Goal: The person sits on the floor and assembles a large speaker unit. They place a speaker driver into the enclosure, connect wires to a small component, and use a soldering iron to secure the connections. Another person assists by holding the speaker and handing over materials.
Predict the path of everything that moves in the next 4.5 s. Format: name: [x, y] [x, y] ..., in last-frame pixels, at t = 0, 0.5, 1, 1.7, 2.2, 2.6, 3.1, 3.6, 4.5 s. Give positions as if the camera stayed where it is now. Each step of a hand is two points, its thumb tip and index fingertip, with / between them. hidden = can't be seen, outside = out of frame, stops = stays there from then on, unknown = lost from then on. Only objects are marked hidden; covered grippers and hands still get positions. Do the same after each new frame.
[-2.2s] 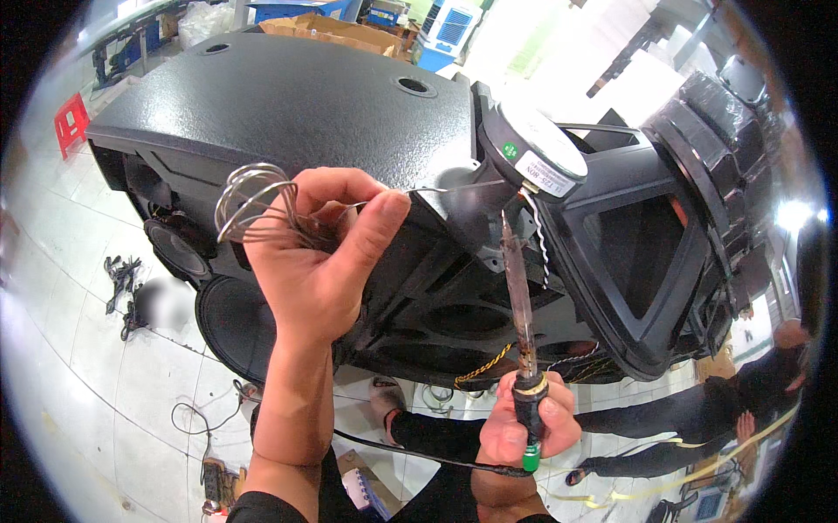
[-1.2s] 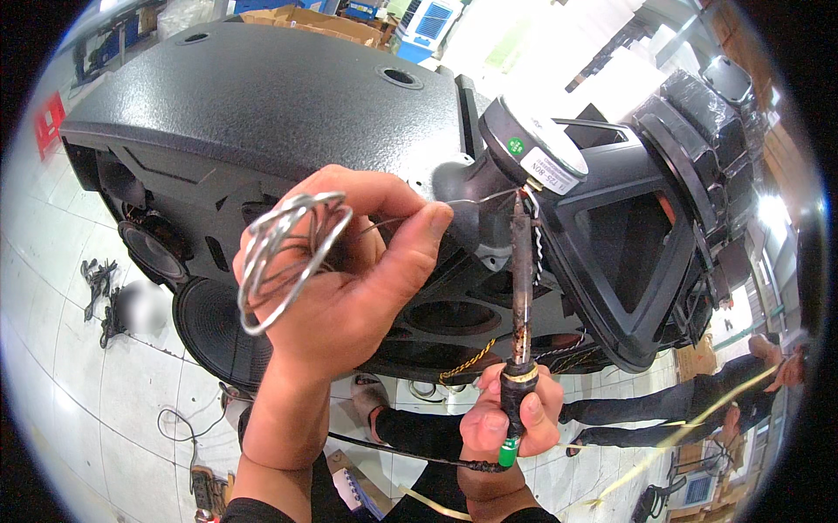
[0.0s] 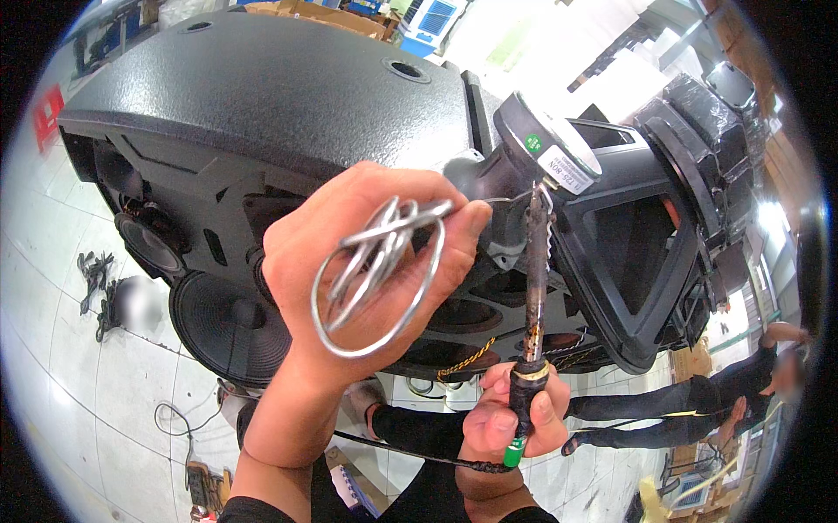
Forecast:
coil of silver solder wire: [381, 268] [365, 264] [407, 272] [418, 276] [436, 274] [452, 271] [346, 233] [231, 200] [169, 200]
left hand: [453, 211]/[440, 201] [446, 208]/[433, 202] [463, 214]/[447, 205] [469, 212]/[454, 202] [479, 214]/[460, 201] [481, 209]/[466, 199] [440, 185]/[419, 175] [386, 151]/[357, 150] [332, 137]/[304, 134]

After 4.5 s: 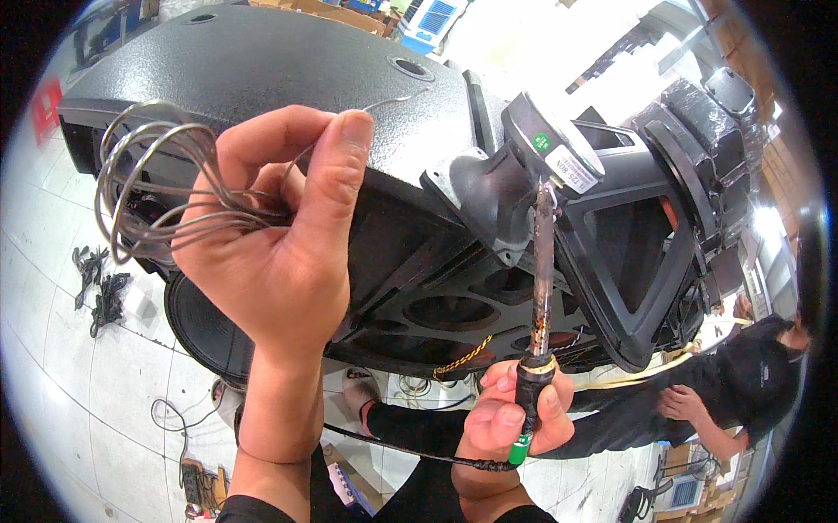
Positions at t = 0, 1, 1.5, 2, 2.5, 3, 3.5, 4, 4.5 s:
soldering iron with black and green handle: [540, 333] [444, 441] [512, 468] [593, 450] [605, 441] [608, 449] [558, 439] [536, 440] [527, 450]
coil of silver solder wire: [177, 187] [149, 387] [272, 425] [386, 256] [404, 252] [353, 341] [357, 421] [360, 420] [368, 410]
small horn tweeter with round silver magnet: [521, 166] [521, 166] [521, 166] [521, 166] [537, 178] [514, 273] [464, 368] [449, 376] [462, 379]
left hand: [350, 128]/[320, 124] [128, 328]/[126, 351] [261, 370]/[272, 378] [453, 206]/[439, 219] [470, 223]/[453, 227] [426, 311]/[419, 324] [397, 382]/[387, 405] [397, 393]/[393, 391] [421, 403]/[413, 405]
right hand: [510, 417]/[548, 389] [446, 485]/[461, 472] [498, 512]/[529, 499] [560, 489]/[597, 479] [575, 479]/[606, 467] [578, 486]/[612, 476] [532, 480]/[546, 464] [498, 481]/[512, 466] [489, 492]/[502, 474]

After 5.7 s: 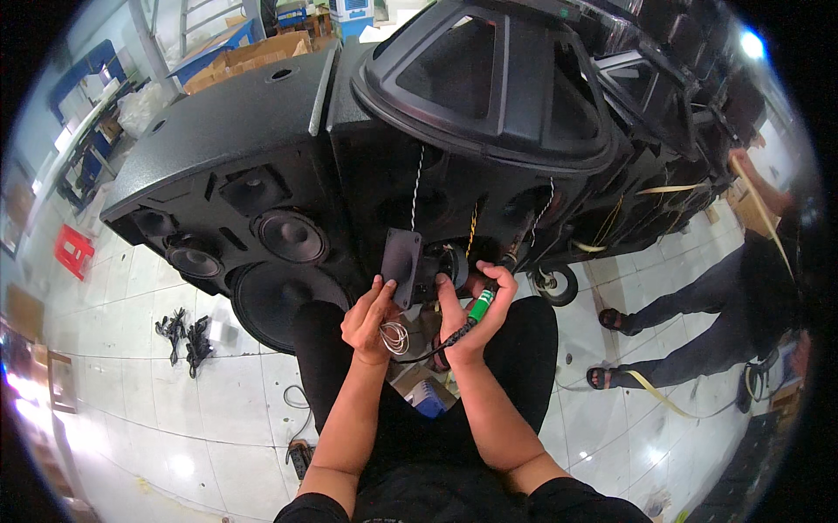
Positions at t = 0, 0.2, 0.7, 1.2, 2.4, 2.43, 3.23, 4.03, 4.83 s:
soldering iron with black and green handle: [508, 264] [510, 258] [510, 256] [512, 247] [522, 272] [522, 271] [517, 279] [514, 278] [509, 291]
coil of silver solder wire: [392, 335] [386, 329] [366, 287] [362, 274] [367, 259] [367, 259] [378, 250] [386, 249] [394, 304]
small horn tweeter with round silver magnet: [422, 268] [427, 266] [437, 280] [427, 259] [403, 224] [404, 222] [416, 222] [423, 222] [424, 216]
left hand: [387, 294]/[387, 279] [389, 300]/[390, 280] [402, 293]/[393, 278] [400, 279]/[391, 268] [391, 254]/[383, 245] [392, 254]/[384, 245] [400, 250]/[396, 243] [409, 249]/[400, 239] [421, 312]/[420, 308]
right hand: [444, 280]/[485, 267] [451, 276]/[491, 264] [458, 282]/[490, 271] [468, 268]/[496, 257] [486, 303]/[505, 292] [485, 303]/[504, 292] [487, 309]/[501, 297] [489, 304]/[501, 291] [470, 324]/[496, 309]

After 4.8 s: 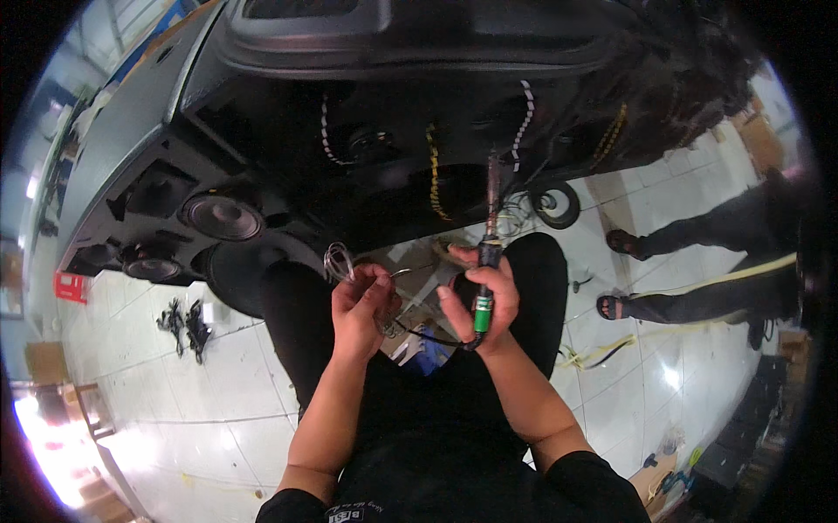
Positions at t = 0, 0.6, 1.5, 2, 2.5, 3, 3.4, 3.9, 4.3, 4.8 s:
soldering iron with black and green handle: [491, 245] [448, 280] [448, 277] [447, 281] [506, 218] [482, 186] [478, 180] [484, 181] [480, 182] [471, 179]
coil of silver solder wire: [351, 275] [374, 300] [378, 310] [378, 301] [299, 222] [315, 156] [340, 174] [320, 183] [326, 184] [336, 173]
left hand: [384, 279]/[384, 273] [408, 315]/[409, 311] [377, 310]/[393, 293] [392, 334]/[393, 320] [341, 235]/[336, 236] [343, 166]/[337, 163] [358, 178]/[354, 173] [350, 178]/[350, 176] [348, 174]/[353, 177] [361, 175]/[361, 179]
right hand: [445, 290]/[474, 271] [438, 338]/[425, 328] [434, 336]/[429, 329] [444, 354]/[440, 334] [527, 274]/[507, 229] [514, 197]/[499, 177] [512, 193]/[500, 175] [520, 195]/[508, 178] [516, 197]/[505, 179] [505, 193]/[495, 175]

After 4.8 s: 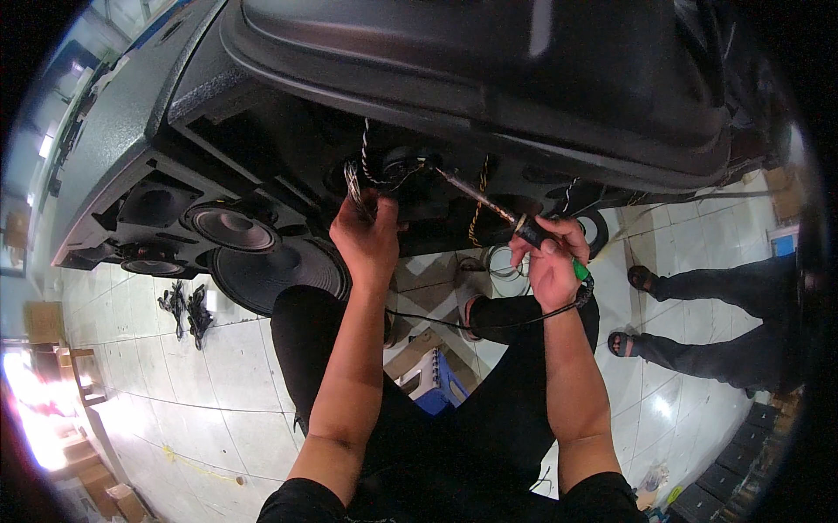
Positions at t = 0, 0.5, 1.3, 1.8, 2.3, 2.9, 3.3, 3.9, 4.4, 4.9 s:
soldering iron with black and green handle: [513, 221] [499, 216] stops
right hand: [549, 244]/[540, 221] [522, 237]/[517, 216] [520, 235]/[514, 215] [517, 235]/[513, 215] [518, 237]/[512, 216] [517, 240]/[512, 216] stops

